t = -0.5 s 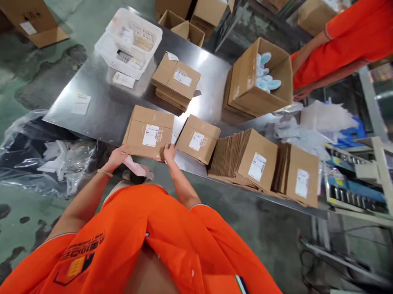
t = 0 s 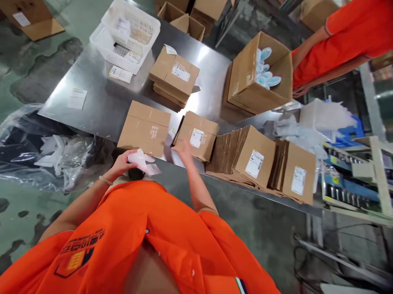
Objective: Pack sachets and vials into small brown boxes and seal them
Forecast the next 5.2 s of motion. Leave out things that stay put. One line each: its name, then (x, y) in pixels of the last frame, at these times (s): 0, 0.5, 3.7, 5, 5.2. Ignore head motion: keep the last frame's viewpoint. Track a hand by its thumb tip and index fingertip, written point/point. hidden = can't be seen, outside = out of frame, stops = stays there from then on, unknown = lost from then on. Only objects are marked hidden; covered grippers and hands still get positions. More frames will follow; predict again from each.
bundle of labeled flat brown boxes: (169, 132) (195, 137) (198, 136) (161, 104) (158, 94)
white label backing paper: (143, 162) (135, 167) hidden hidden hidden

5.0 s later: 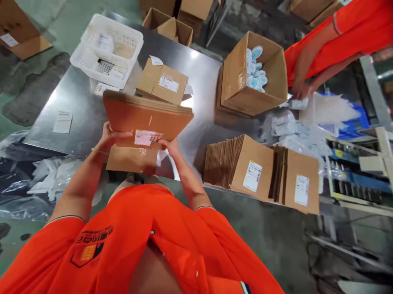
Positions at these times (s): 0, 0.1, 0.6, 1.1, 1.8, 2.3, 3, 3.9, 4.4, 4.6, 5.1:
bundle of labeled flat brown boxes: (147, 123) (142, 114) (139, 144) (145, 149) stops
single white shipping label: (162, 155) (162, 155) (173, 147) (184, 138) (152, 153) (147, 155) (158, 148) (160, 151) (170, 140) (171, 131) (169, 132)
left hand: (135, 130)/(124, 124) (129, 125)/(121, 118) (136, 140)/(127, 140) (138, 153)/(127, 151) (159, 141)/(157, 141) (155, 142)/(154, 143) (163, 141)/(160, 144) (160, 143)/(155, 145) (143, 139)/(136, 130) (134, 151)/(114, 142) (133, 152)/(116, 145)
right hand: (158, 134)/(162, 133) (171, 130)/(171, 133) unknown

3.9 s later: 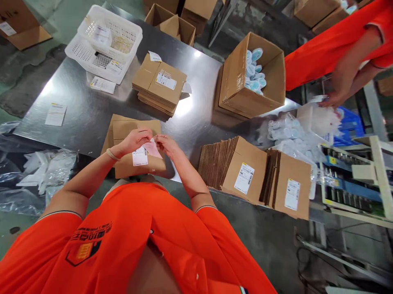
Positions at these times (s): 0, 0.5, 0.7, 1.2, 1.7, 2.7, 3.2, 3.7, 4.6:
bundle of labeled flat brown boxes: (139, 149) (140, 148) (139, 148) (140, 149) (147, 143) (163, 76) stops
flat brown boxes with white print: (110, 132) (110, 132) (110, 132) (110, 132) (110, 132) (110, 132) (110, 132) (67, 135) (67, 147)
single white shipping label: (152, 148) (164, 138) (166, 129) (165, 131) (174, 125) (191, 75) stops
small stack of shipping labels: (55, 114) (55, 114) (55, 114) (55, 114) (55, 114) (55, 114) (55, 114) (55, 114) (46, 120)
left hand: (152, 140)/(148, 142) (137, 136)/(130, 126) (127, 148)/(108, 137) (127, 149)/(110, 141) (132, 139)/(126, 137) (115, 153)/(102, 151) (112, 154)/(100, 151) (84, 137)/(80, 134) (53, 123)/(45, 122)
right hand: (150, 138)/(155, 142) (158, 129)/(158, 133) (159, 125)/(160, 127) (165, 117)/(169, 108) (162, 149)/(162, 147) (174, 82)/(174, 85) unknown

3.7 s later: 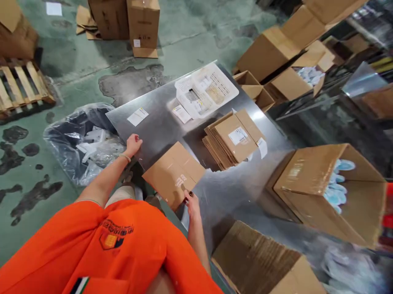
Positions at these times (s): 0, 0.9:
left hand: (142, 141)/(140, 137) (133, 121)/(128, 117)
right hand: (182, 190)/(184, 192) (177, 184)/(181, 182)

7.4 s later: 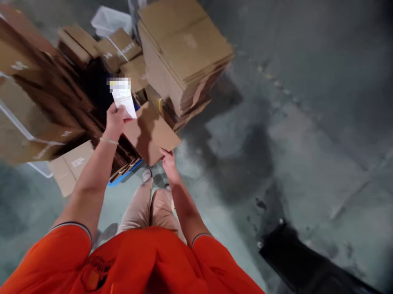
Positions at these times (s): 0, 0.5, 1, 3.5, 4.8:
bundle of small plain flat boxes: (151, 133) (67, 178) outside outside outside
small flat brown box: (151, 133) (67, 178) outside outside outside
small stack of shipping labels: (123, 98) outside outside outside outside
left hand: (128, 102)/(125, 104) outside outside outside outside
right hand: (161, 146)/(163, 143) (79, 219)/(84, 199) outside unknown

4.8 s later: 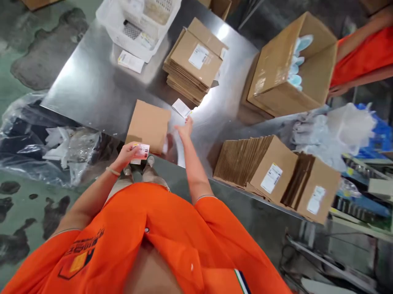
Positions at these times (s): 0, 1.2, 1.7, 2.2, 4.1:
small stack of shipping labels: (141, 151) (121, 164) (122, 166) (130, 153) (142, 163)
peeled shipping label: hidden (160, 130) (149, 128) (149, 130) (195, 151)
left hand: (143, 147)/(141, 147) (121, 166)/(119, 165) (124, 167)/(123, 166) (129, 152)/(132, 139) (145, 168)/(141, 168)
right hand: (168, 125)/(172, 123) (170, 126)/(166, 128) (145, 140)/(142, 135) (143, 129)/(149, 121) (154, 126)/(158, 119)

